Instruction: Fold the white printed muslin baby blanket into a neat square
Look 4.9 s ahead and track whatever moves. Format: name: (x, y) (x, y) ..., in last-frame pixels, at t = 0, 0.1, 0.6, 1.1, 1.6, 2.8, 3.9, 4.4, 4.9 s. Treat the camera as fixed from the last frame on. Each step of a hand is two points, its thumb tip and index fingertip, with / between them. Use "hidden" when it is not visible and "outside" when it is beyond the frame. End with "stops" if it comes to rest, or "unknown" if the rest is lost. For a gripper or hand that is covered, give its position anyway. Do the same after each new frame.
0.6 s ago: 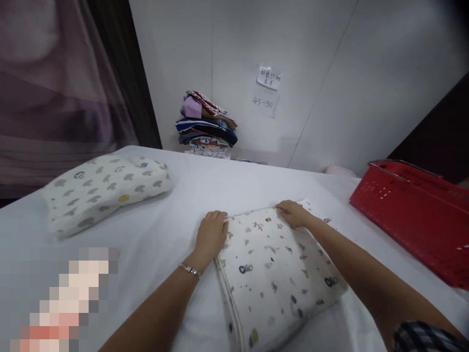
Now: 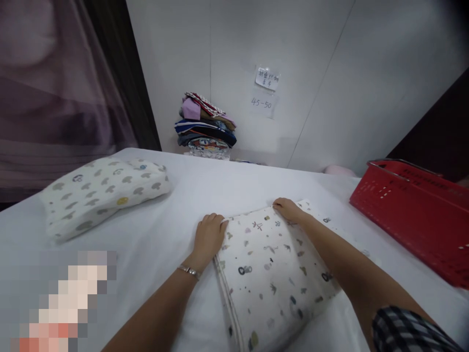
white printed muslin baby blanket: (281, 266) (281, 266) (278, 265) (279, 262) (277, 262) (280, 256) (296, 265) stops
left hand: (226, 221)/(225, 225) (225, 221)/(224, 226) (224, 220)/(222, 228) (225, 220)/(222, 228) (225, 220)/(222, 229) (224, 221)/(220, 212) (232, 320)/(240, 290) outside/(257, 317) outside/(277, 339)
right hand: (276, 205)/(273, 207) (275, 205)/(272, 208) (272, 210)/(270, 202) (285, 207)/(285, 199) (288, 210)/(290, 201) (378, 260)/(378, 253) (371, 271)/(364, 252) (338, 289)/(316, 271) (330, 283)/(313, 263)

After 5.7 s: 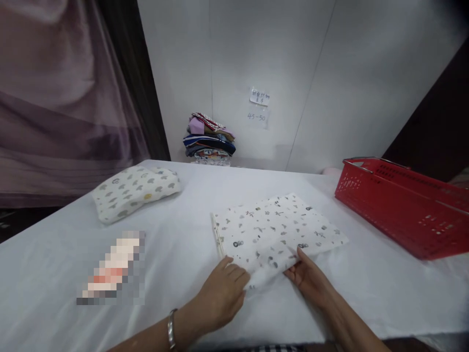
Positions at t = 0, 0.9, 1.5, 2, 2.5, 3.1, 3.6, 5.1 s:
white printed muslin baby blanket: (275, 236) (278, 238) (273, 231) (280, 157) (263, 227) (264, 236) (264, 237) (266, 241)
left hand: (243, 290)/(250, 285) (267, 207)/(262, 203) (270, 179)/(268, 173) (254, 129)/(248, 123) (227, 250)/(224, 227) (227, 246)/(224, 231) (233, 218)/(224, 215) (239, 204)/(236, 204)
right hand: (295, 250)/(290, 248) (299, 243)/(289, 244) (319, 224)/(308, 228) (313, 151)/(310, 151) (296, 259)/(290, 247) (300, 257)/(296, 259) (294, 221)/(295, 224) (282, 211)/(286, 205)

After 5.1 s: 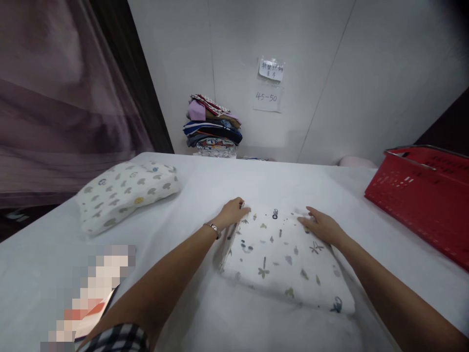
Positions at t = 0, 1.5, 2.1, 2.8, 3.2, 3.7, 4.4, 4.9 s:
white printed muslin baby blanket: (282, 256) (281, 254) (280, 258) (277, 254) (272, 253) stops
left hand: (249, 208)/(244, 207) (239, 205)/(238, 201) (244, 208)/(237, 201) (229, 262)/(229, 267) (236, 288)/(227, 256) (237, 291)/(228, 258) (238, 289)/(230, 263) (237, 290)/(231, 250)
right hand: (302, 218)/(306, 208) (310, 219)/(311, 210) (299, 229)/(299, 209) (279, 246)/(278, 227) stops

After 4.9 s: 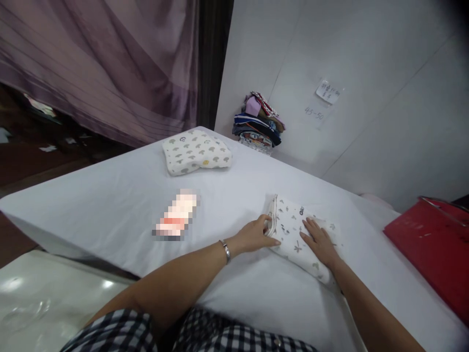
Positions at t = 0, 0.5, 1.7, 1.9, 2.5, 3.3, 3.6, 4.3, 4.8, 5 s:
white printed muslin baby blanket: (303, 237) (305, 239) (304, 235) (305, 236) (302, 237) (301, 235) (305, 236) (303, 234) (283, 219) (284, 216)
left hand: (280, 245)/(272, 221) (278, 249)/(276, 236) (277, 240)/(267, 228) (276, 240)/(266, 235) (269, 233)/(264, 236) (293, 235)/(279, 215) (293, 234)/(279, 215) (281, 208)/(270, 203) (277, 194)/(271, 186) (310, 229)/(303, 220)
right hand: (302, 234)/(303, 222) (300, 230)/(301, 220) (276, 206)/(280, 198) (276, 206)/(279, 198) (276, 205)/(279, 196) (306, 217)/(309, 209) (337, 215)/(334, 211) (345, 254)/(341, 258) (309, 247)/(303, 241) (313, 247)/(308, 239)

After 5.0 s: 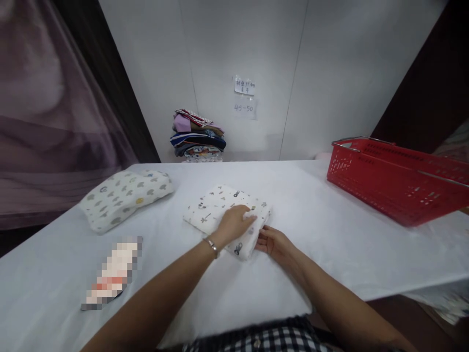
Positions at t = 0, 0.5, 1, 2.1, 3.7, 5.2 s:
white printed muslin baby blanket: (228, 216) (227, 216) (228, 213) (233, 215) (242, 220) (240, 225)
left hand: (253, 216)/(249, 209) (259, 213)/(257, 213) (263, 199)/(260, 201) (252, 253)/(253, 232) (205, 208)/(201, 200) (204, 210)/(202, 203)
right hand: (260, 229)/(257, 224) (270, 207)/(268, 207) (266, 208)/(266, 204) (267, 210)/(273, 201) unknown

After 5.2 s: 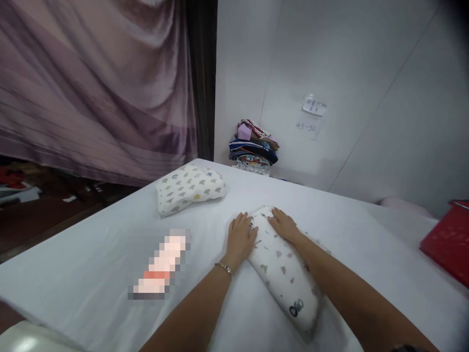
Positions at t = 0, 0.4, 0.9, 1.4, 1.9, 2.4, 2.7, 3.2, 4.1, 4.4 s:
white printed muslin baby blanket: (287, 264) (283, 263) (282, 263) (283, 263) (282, 263) (282, 263) (282, 263) (287, 258) (285, 253) (286, 253)
left hand: (254, 228)/(251, 218) (245, 225)/(243, 223) (243, 222)/(240, 218) (242, 222)/(241, 219) (242, 221)/(241, 220) (242, 221)/(242, 225) (241, 221)/(242, 225) (242, 220)/(242, 224) (244, 222)/(242, 219) (282, 259)/(280, 246)
right hand: (270, 217)/(273, 209) (270, 208)/(271, 208) (272, 207)/(272, 208) (271, 210)/(273, 208) (274, 209)/(275, 207) (268, 211)/(270, 201) (266, 213)/(269, 204) (263, 228)/(264, 216) (326, 251)/(324, 241) (326, 246)/(323, 248)

